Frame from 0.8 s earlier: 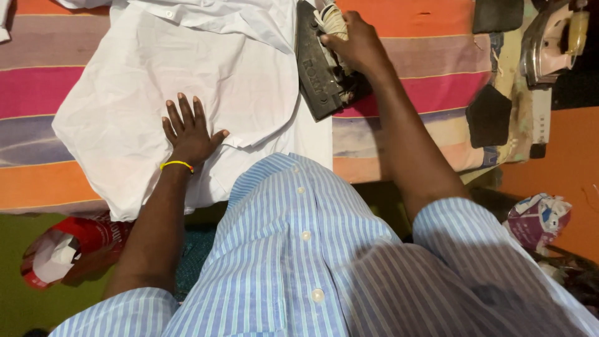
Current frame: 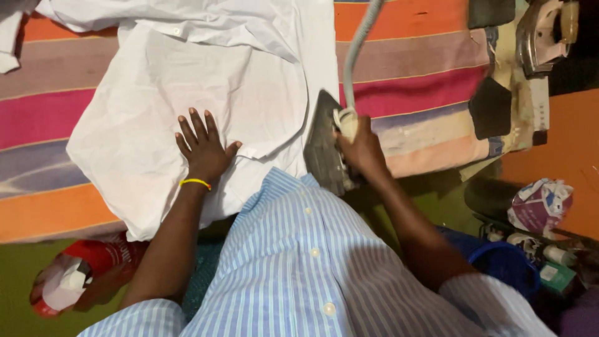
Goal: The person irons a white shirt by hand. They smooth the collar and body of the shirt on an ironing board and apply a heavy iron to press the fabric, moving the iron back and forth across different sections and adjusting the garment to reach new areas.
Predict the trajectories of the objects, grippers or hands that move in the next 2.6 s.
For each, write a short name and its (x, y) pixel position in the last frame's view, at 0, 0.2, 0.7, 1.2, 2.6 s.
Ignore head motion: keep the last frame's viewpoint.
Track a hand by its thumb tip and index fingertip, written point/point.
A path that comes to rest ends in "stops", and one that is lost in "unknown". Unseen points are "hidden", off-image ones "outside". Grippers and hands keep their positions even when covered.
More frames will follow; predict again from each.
heavy dark iron with cloth-wrapped handle: (334, 148) (336, 154) (314, 90) (309, 78) (421, 132)
left hand: (239, 143)/(204, 111) (241, 144)/(206, 112) (250, 140)/(247, 127) (287, 158)/(292, 146) (309, 142)/(290, 107)
right hand: (337, 134)/(358, 119) (338, 144)/(360, 132) (309, 67)/(329, 55) (300, 53)/(320, 37) (436, 114)/(436, 115)

